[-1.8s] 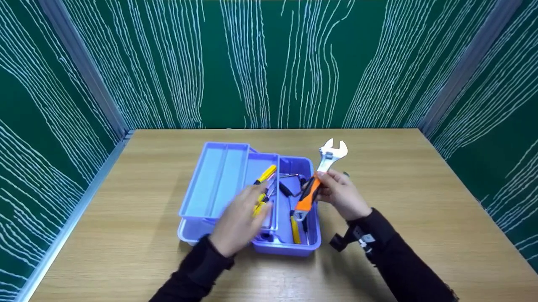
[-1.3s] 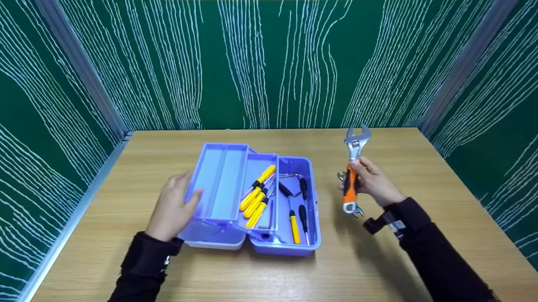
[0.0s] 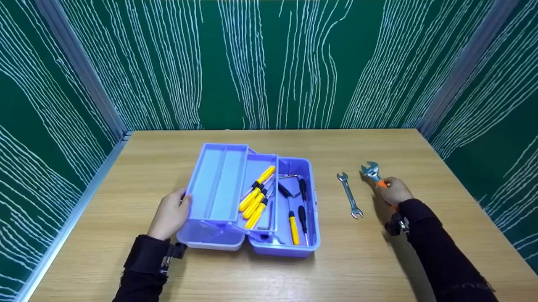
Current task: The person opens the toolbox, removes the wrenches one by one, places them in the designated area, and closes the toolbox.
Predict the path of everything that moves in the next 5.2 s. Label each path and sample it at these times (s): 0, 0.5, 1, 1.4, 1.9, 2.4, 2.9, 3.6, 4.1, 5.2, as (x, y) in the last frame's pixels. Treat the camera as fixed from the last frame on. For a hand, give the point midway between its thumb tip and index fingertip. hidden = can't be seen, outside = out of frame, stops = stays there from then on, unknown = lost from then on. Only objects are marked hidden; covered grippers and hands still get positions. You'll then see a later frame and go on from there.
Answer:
left hand: (202, 189) (202, 189) (202, 189) (202, 190) (203, 190) (202, 190) (202, 190) (200, 206) unknown
right hand: (390, 183) (387, 190) (389, 194) (388, 198) (387, 189) (344, 176) (319, 191) stops

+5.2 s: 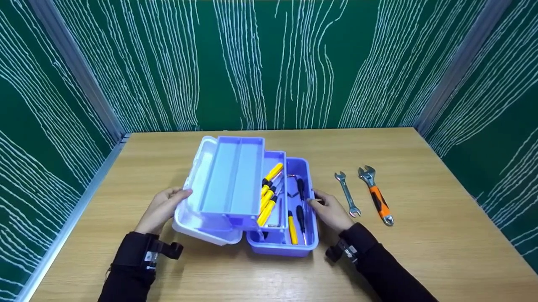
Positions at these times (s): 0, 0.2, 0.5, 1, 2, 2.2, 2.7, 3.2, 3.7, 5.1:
purple toolbox with white lid: (250, 199) (252, 197) (258, 195) (271, 192) (281, 196) stops
left hand: (200, 188) (203, 180) (212, 171) (246, 176) (325, 209) (329, 213) stops
right hand: (318, 192) (318, 192) (317, 192) (322, 192) (323, 191) (323, 192) (323, 193) (320, 198) (333, 196) (324, 191)

